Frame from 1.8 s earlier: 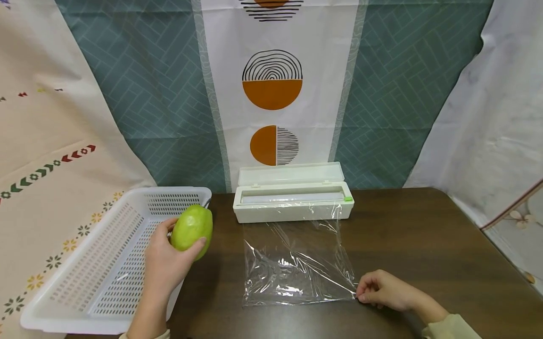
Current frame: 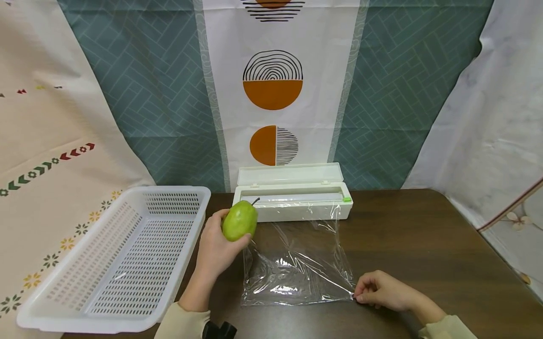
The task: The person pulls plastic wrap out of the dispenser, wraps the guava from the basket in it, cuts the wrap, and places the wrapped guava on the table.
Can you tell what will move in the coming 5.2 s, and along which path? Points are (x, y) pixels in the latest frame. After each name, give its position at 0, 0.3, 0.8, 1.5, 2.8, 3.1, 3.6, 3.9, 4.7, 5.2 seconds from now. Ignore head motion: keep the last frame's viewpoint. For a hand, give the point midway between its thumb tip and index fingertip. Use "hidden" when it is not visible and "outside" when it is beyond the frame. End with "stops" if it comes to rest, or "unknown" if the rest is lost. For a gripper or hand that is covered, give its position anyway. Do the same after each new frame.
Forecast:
green guava: (240, 221) (245, 222) (253, 224) (266, 228) (299, 236) (303, 239) (304, 244) (308, 250) (305, 253) (304, 252)
left hand: (236, 224) (241, 224) (249, 226) (263, 229) (294, 239) (299, 243) (301, 245) (303, 251) (298, 254) (287, 258)

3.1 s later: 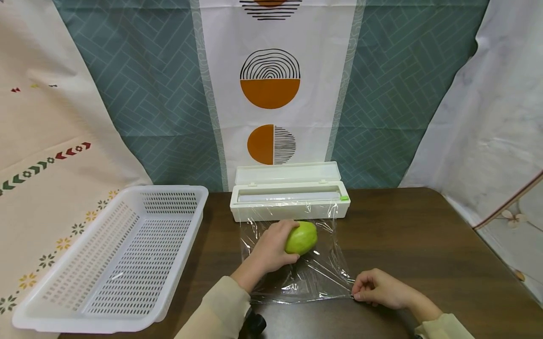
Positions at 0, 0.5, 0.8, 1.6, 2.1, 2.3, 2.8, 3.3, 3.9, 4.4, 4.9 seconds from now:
green guava: (300, 238) (302, 243) (305, 248) (303, 251) stops
clear plastic wrap sheet: (300, 264) (300, 264) (300, 264) (300, 264) (300, 264) (300, 264) (300, 264) (297, 275) stops
left hand: (297, 241) (299, 244) (301, 249) (296, 252) (285, 257) (280, 260) (270, 290) (258, 299) (253, 293) (256, 295) (255, 302)
right hand: (353, 299) (353, 299) (354, 299) (354, 299) (354, 299) (354, 299) (354, 299) (355, 299) (358, 294) (359, 289) (359, 289)

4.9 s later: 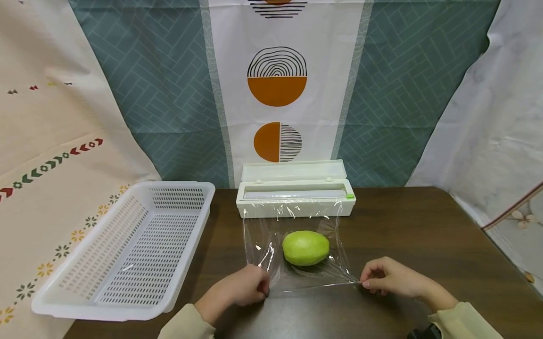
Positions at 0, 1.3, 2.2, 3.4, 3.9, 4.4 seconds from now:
green guava: (305, 248) (305, 248) (304, 247) (306, 243) (307, 239) (307, 236)
clear plastic wrap sheet: (299, 266) (297, 238) (290, 235) (296, 227) (295, 223) (294, 219)
left hand: (260, 296) (256, 255) (256, 251) (302, 248) (301, 244) (299, 240)
right hand: (363, 286) (353, 250) (305, 245) (304, 237) (303, 231) (308, 226)

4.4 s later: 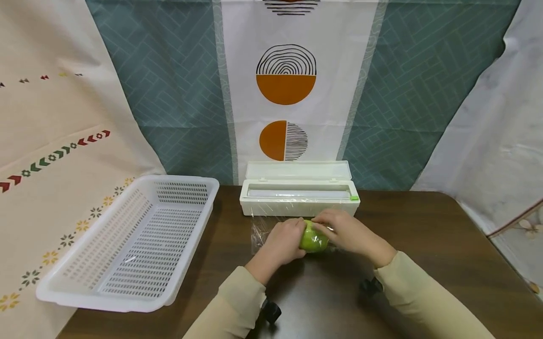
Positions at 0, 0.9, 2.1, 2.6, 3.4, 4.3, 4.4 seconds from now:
right hand: (311, 227) (308, 232) (304, 231) (306, 237) (308, 238) (313, 239) (313, 239)

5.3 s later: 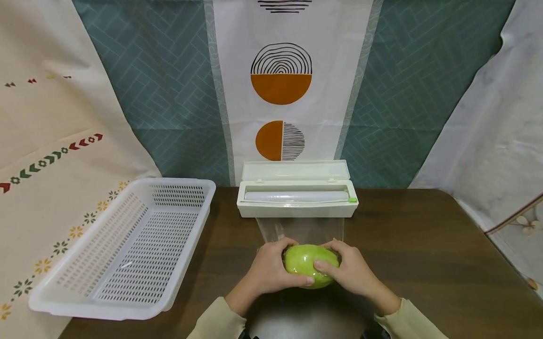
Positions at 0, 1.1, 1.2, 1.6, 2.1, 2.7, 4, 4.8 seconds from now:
green guava: (311, 266) (310, 256) (310, 256) (310, 253) (309, 251) (310, 244) (307, 237) (306, 241)
clear plastic wrap sheet: (301, 233) (302, 226) (301, 226) (301, 223) (300, 221) stops
left hand: (304, 263) (303, 259) (302, 259) (303, 256) (301, 252) (303, 246) (301, 240) (298, 240)
right hand: (314, 256) (309, 257) (309, 256) (311, 250) (307, 252) (309, 242) stops

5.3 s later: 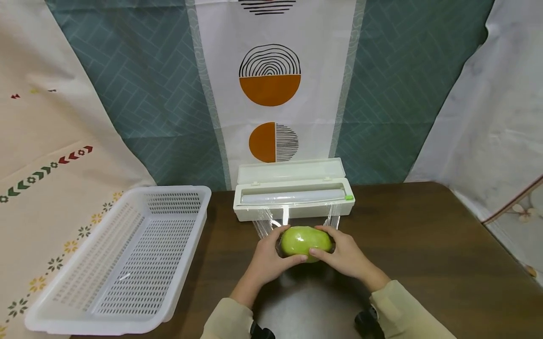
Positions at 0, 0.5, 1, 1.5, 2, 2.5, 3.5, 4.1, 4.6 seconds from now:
green guava: (305, 243) (306, 247) (307, 248) (308, 258) (306, 248) (305, 245) (302, 240) stops
left hand: (296, 241) (296, 243) (296, 244) (296, 252) (295, 246) (292, 236) (293, 244) (292, 239) (292, 237)
right hand: (309, 239) (311, 240) (313, 242) (314, 250) (310, 247) (307, 247) (306, 240) (305, 237) (305, 234)

